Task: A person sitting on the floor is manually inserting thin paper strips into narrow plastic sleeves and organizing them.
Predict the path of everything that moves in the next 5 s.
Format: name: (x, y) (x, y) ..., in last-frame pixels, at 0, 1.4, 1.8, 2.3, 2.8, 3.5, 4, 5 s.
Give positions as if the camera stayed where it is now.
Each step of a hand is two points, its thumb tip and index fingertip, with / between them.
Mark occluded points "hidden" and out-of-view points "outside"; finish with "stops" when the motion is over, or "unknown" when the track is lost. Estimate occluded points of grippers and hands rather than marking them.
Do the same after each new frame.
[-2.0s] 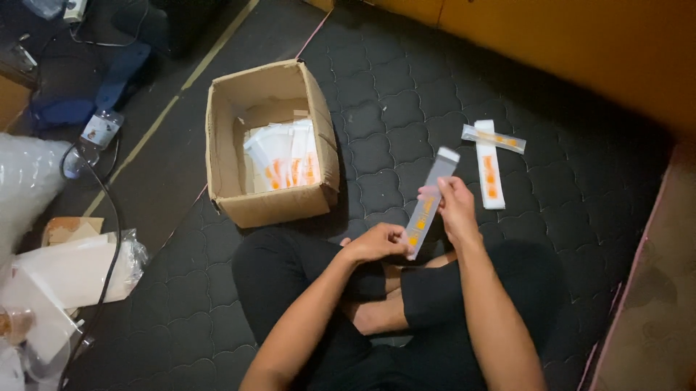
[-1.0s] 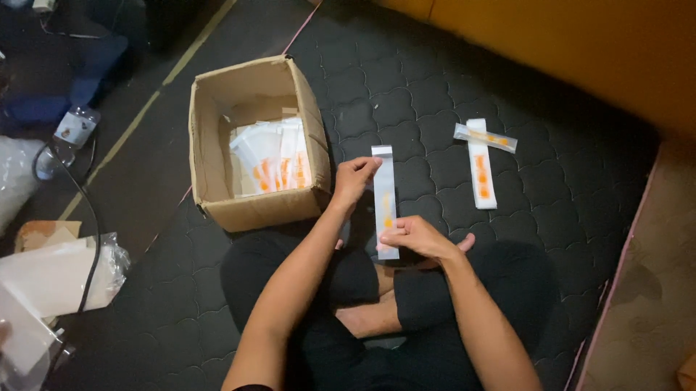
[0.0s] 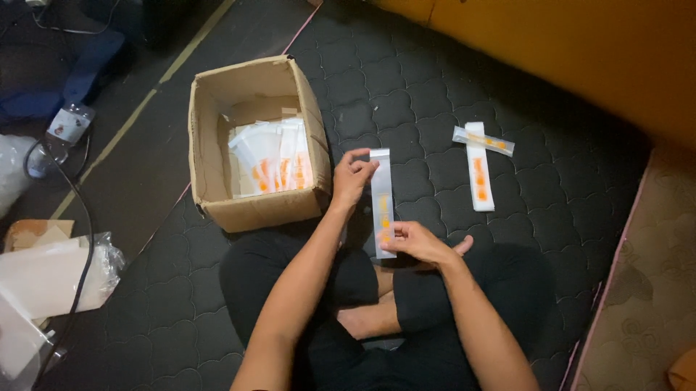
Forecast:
clear plastic sleeve with orange print and white end: (383, 203) (410, 197) (404, 201) (394, 193) (385, 200) (381, 205) (382, 205) (409, 184)
left hand: (377, 164)/(369, 152) (400, 234)/(401, 239) (400, 224)/(400, 217) (391, 162)/(391, 160) (378, 155)/(378, 158) (376, 157)/(374, 158) (377, 158)/(376, 158) (355, 190)/(353, 185)
right hand: (380, 248)/(377, 233) (413, 162)/(418, 166) (404, 168)/(403, 170) (396, 186)/(393, 181) (383, 237)/(378, 236) (373, 242)/(369, 242) (373, 242)/(368, 242) (452, 187)/(451, 185)

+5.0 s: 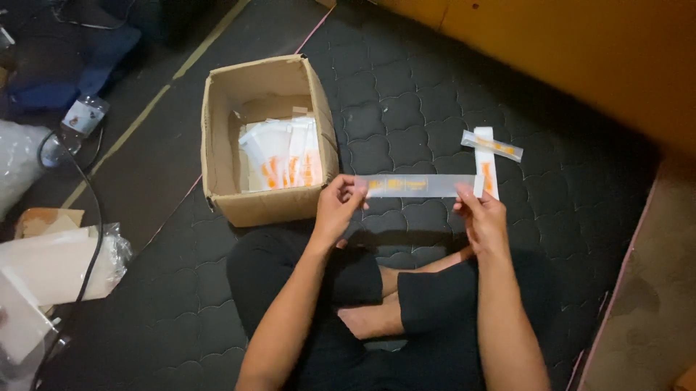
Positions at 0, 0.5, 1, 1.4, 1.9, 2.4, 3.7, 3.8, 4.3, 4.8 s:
clear plastic sleeve with orange print and white end: (419, 186) (418, 198) (416, 198) (415, 198) (415, 197) (429, 218) (395, 199) stops
left hand: (366, 189)/(363, 184) (366, 203)/(368, 202) (366, 206)/(367, 205) (365, 204)/(367, 202) (364, 203)/(366, 201) (395, 254)/(396, 254) (386, 163)/(390, 162) stops
right hand: (462, 190)/(461, 189) (429, 204)/(428, 205) (440, 197)/(440, 198) (440, 197)/(440, 199) (441, 196)/(440, 198) (449, 193)/(445, 193) (390, 242)/(377, 248) (390, 240)/(377, 247) (389, 241)/(377, 249) (386, 248)/(378, 247)

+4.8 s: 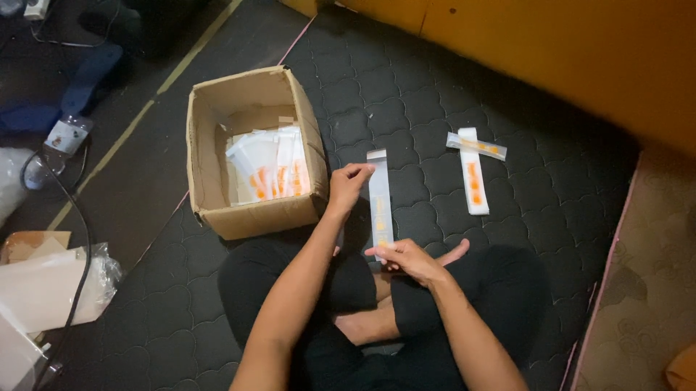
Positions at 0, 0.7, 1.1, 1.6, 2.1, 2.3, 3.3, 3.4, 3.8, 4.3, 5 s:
clear plastic sleeve with orange print and white end: (381, 205) (380, 206) (388, 198) (406, 203) (424, 213) (414, 208) (401, 200) (406, 204) (404, 203) (414, 216) (392, 212)
left hand: (374, 167)/(374, 166) (375, 168)/(375, 167) (365, 164)/(366, 166) (364, 214)/(366, 211) (381, 221)/(382, 218) (375, 217)/(377, 215) (362, 211)/(364, 209) (368, 221)/(370, 218) (368, 217)/(369, 214) (400, 245)/(399, 233) (391, 180)/(389, 186)
right hand: (376, 251)/(369, 250) (369, 250)/(371, 262) (402, 240)/(394, 240) (453, 198)/(451, 204) (388, 217)/(392, 222) (398, 207)/(400, 215) (438, 197)/(439, 199) (443, 196)/(444, 199) (439, 197)/(440, 199) (409, 207)/(407, 214) (391, 227)/(388, 226)

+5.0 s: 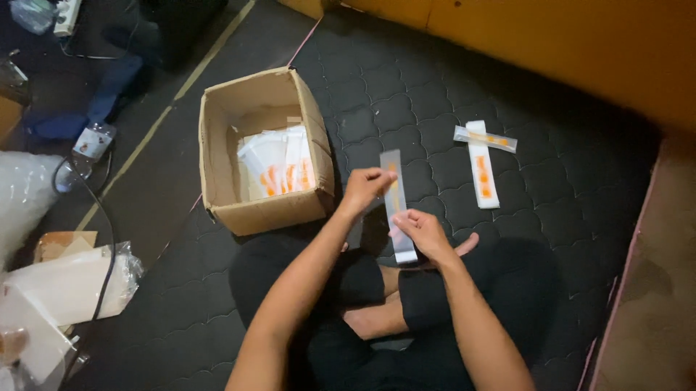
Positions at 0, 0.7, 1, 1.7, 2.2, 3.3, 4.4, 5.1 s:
clear plastic sleeve with orange print and white end: (396, 206) (380, 198) (376, 198) (375, 200) (378, 200) (405, 196) (402, 203) (403, 210)
left hand: (395, 175)/(394, 182) (374, 157)/(375, 161) (372, 157)/(372, 160) (369, 163)/(363, 148) (370, 167)/(375, 164) (405, 244)/(404, 246) (404, 225)/(399, 198) (401, 168)/(399, 169)
right hand: (395, 221)/(392, 221) (387, 239)/(383, 238) (382, 242)/(378, 238) (383, 248)/(390, 209) (388, 240)/(384, 221) (407, 154)/(410, 149) (406, 175)/(400, 153) (396, 182)/(417, 154)

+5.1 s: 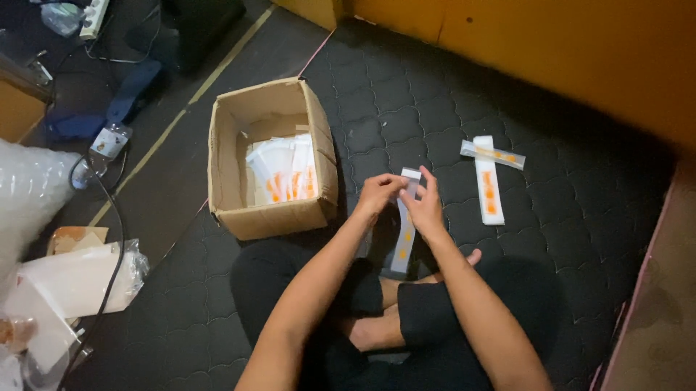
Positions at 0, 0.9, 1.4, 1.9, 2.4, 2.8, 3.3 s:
clear plastic sleeve with orange print and white end: (408, 222) (389, 196) (388, 194) (385, 193) (392, 188) (379, 187) (378, 186)
left hand: (407, 180)/(406, 180) (384, 154)/(383, 155) (381, 153)/(380, 154) (378, 153)/(377, 153) (392, 191)/(398, 184) (380, 188)/(373, 182) (378, 184)/(373, 178)
right hand: (401, 193)/(424, 167) (391, 248)/(386, 251) (390, 246)/(387, 248) (388, 246)/(385, 248) (397, 238)/(395, 240) (450, 188)/(454, 175) (500, 162)/(498, 147)

